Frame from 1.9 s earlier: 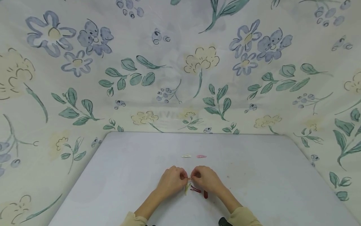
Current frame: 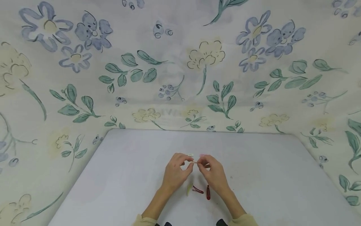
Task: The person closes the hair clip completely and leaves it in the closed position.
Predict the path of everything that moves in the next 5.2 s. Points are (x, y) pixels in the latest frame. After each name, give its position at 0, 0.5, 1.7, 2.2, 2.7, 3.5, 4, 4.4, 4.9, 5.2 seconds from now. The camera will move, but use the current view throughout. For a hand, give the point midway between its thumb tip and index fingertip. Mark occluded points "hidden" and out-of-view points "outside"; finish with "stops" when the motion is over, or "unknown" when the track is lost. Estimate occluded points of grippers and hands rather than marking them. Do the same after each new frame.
right hand: (189, 163) (190, 165) (190, 162) (191, 162) (190, 163) (190, 164) (188, 166) (188, 165) (186, 161) (184, 156)

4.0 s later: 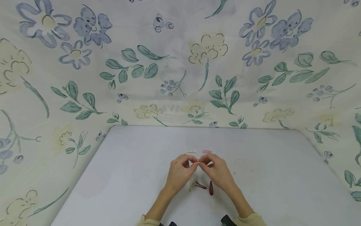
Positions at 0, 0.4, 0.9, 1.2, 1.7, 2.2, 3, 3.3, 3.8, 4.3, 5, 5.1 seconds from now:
orange snap hair clip: (198, 162) (199, 161) (198, 158) (194, 153) (194, 146) (194, 139) (191, 144) (191, 148) (191, 151) (191, 153) stops
left hand: (188, 162) (189, 162) (187, 158) (184, 153) (183, 145) (182, 140) (180, 144) (180, 148) (180, 152) stops
right hand: (190, 163) (190, 162) (189, 157) (186, 153) (186, 147) (186, 139) (184, 144) (184, 147) (184, 152) (184, 154) stops

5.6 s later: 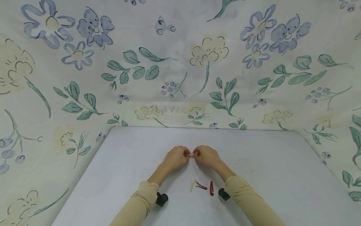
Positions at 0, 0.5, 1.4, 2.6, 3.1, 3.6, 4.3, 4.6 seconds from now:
dark red snap hair clip: (201, 186) (201, 186) (201, 186) (203, 188) (202, 189) (201, 189) (205, 182) (206, 178)
left hand: (180, 156) (180, 156) (181, 164) (191, 186) (190, 188) (189, 188) (193, 180) (194, 177)
right hand: (186, 155) (189, 156) (195, 168) (198, 187) (198, 190) (197, 190) (200, 181) (200, 178)

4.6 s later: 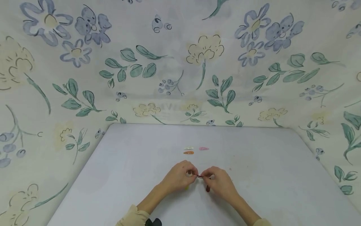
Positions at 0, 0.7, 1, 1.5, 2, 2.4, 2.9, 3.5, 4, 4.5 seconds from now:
dark red snap hair clip: (199, 176) (199, 172) (199, 169) (199, 165) (200, 158) stops
left hand: (187, 175) (187, 171) (187, 169) (188, 165) (188, 158) stops
right hand: (193, 177) (192, 172) (192, 170) (193, 165) (193, 159) (192, 156) stops

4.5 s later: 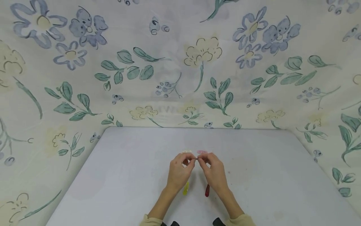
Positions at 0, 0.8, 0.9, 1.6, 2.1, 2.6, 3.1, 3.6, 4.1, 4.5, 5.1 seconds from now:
dark red snap hair clip: (197, 159) (197, 160) (197, 159) (200, 159) (202, 155) (204, 148) (204, 145) (203, 148) (204, 152) (203, 155) (203, 156)
left hand: (185, 159) (186, 159) (186, 159) (189, 160) (190, 155) (192, 148) (193, 145) (192, 148) (192, 152) (192, 155) (190, 155)
right hand: (189, 158) (190, 158) (190, 158) (192, 158) (194, 155) (196, 148) (197, 146) (196, 148) (196, 151) (195, 154) (197, 156)

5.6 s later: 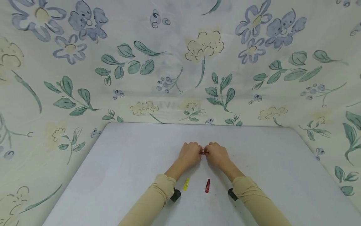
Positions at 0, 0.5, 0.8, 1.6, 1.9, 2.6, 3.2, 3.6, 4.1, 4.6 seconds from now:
left hand: (191, 153) (192, 152) (191, 152) (187, 154) (188, 157) (188, 163) (191, 178) (194, 185) (195, 191) (196, 191)
right hand: (196, 152) (196, 153) (197, 153) (200, 151) (200, 156) (195, 165) (197, 175) (199, 182) (201, 186) (200, 186)

